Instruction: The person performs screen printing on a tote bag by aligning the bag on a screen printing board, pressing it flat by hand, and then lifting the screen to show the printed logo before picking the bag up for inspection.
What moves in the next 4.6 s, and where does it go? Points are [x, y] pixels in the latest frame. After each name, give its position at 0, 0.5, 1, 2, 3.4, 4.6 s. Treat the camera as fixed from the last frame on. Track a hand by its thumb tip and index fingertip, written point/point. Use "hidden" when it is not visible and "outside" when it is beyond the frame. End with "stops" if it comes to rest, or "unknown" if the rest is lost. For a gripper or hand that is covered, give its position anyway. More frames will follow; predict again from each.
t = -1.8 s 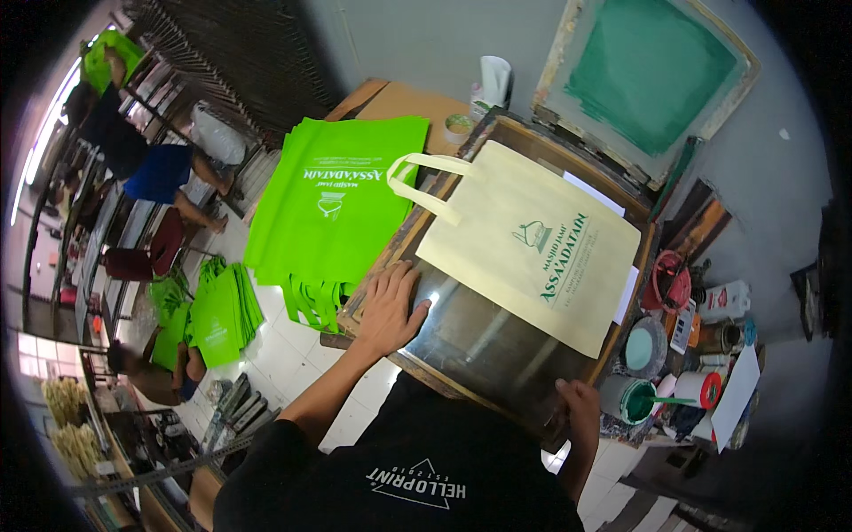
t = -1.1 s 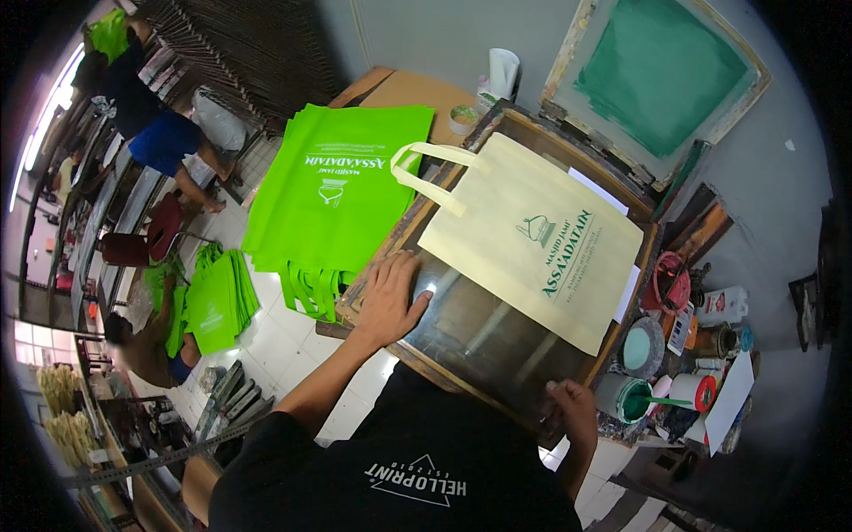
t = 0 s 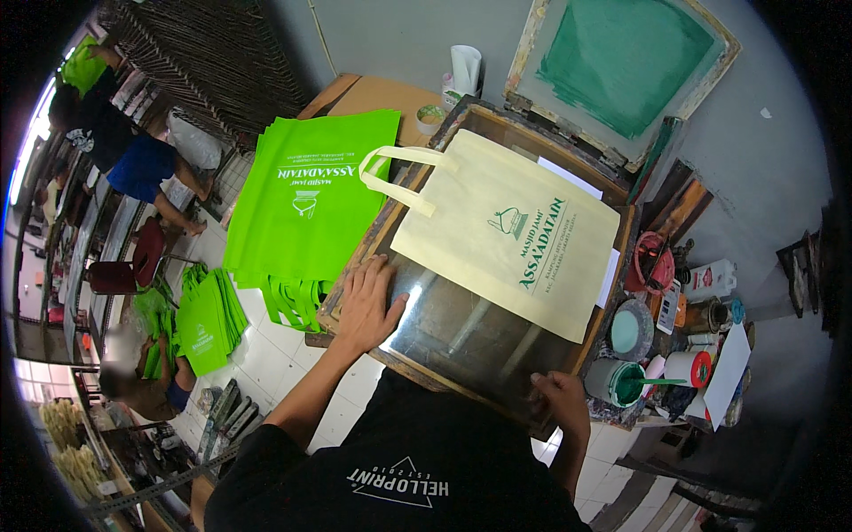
left hand: [405, 297]/[391, 266] [402, 298]/[390, 267] [402, 295]/[389, 263] [411, 303]/[401, 273] [476, 351]/[476, 321] [470, 344]/[472, 325]
right hand: [535, 376]/[535, 393] [541, 375]/[538, 391] [529, 372]/[529, 392] [522, 348]/[532, 345] [506, 340]/[517, 336] [518, 344]/[530, 343]

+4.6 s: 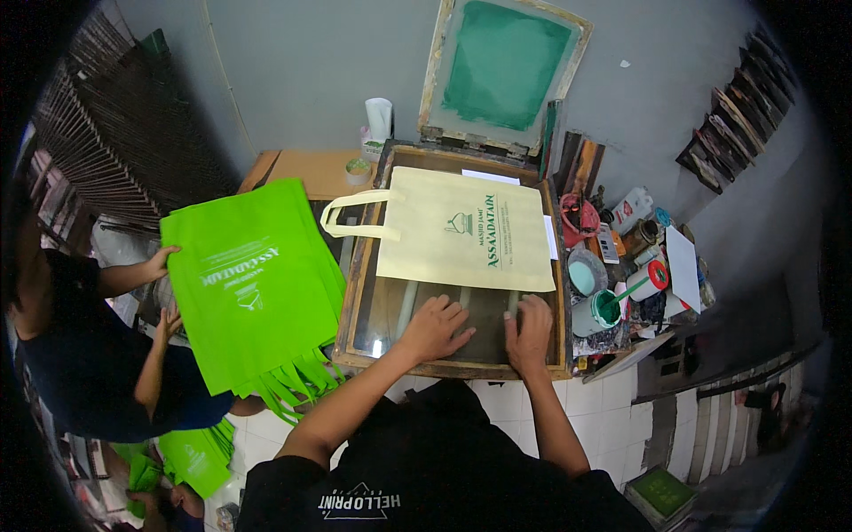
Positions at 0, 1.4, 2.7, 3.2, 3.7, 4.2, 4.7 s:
right hand: [507, 316]/[515, 311] [506, 312]/[514, 305] [490, 313]/[500, 304] [489, 310]/[497, 304] [490, 313]/[497, 303] [483, 318]/[492, 313] [485, 324]/[493, 310]

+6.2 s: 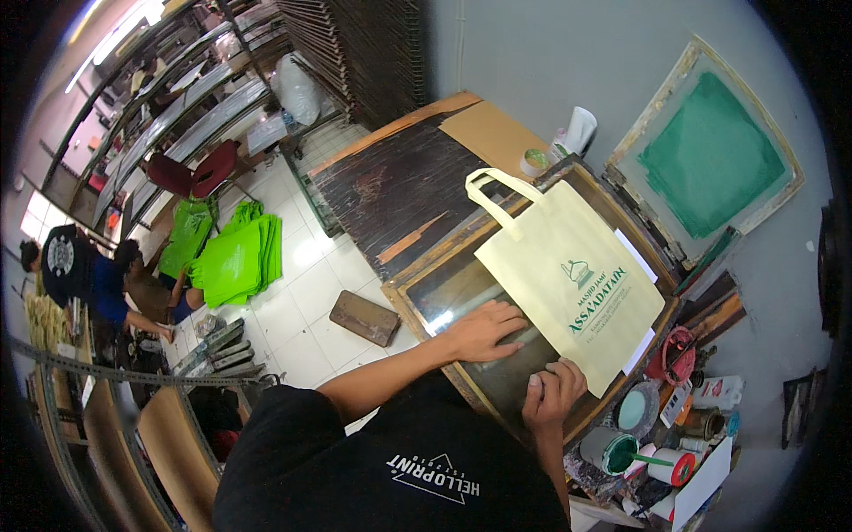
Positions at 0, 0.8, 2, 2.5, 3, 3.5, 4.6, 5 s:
left hand: [519, 349]/[528, 322] [519, 356]/[530, 326] [504, 344]/[515, 320] [505, 344]/[515, 327] [503, 341]/[515, 323] [499, 339]/[511, 319] [513, 366]/[532, 343] [512, 365]/[524, 348]

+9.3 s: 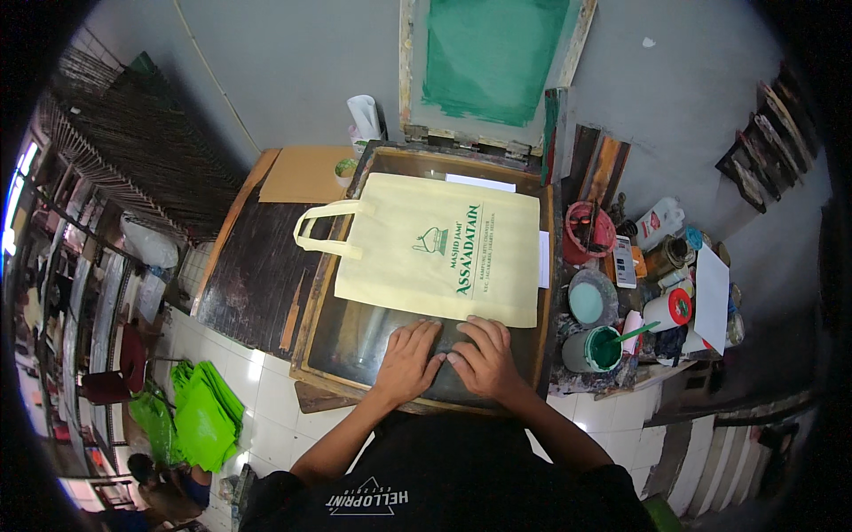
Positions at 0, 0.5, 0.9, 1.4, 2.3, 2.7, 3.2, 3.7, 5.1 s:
right hand: [451, 357]/[457, 348] [449, 354]/[457, 347] [451, 351]/[458, 343] [435, 353]/[445, 348] [434, 352]/[444, 344] [436, 348]/[446, 342] [434, 355]/[446, 347] stops

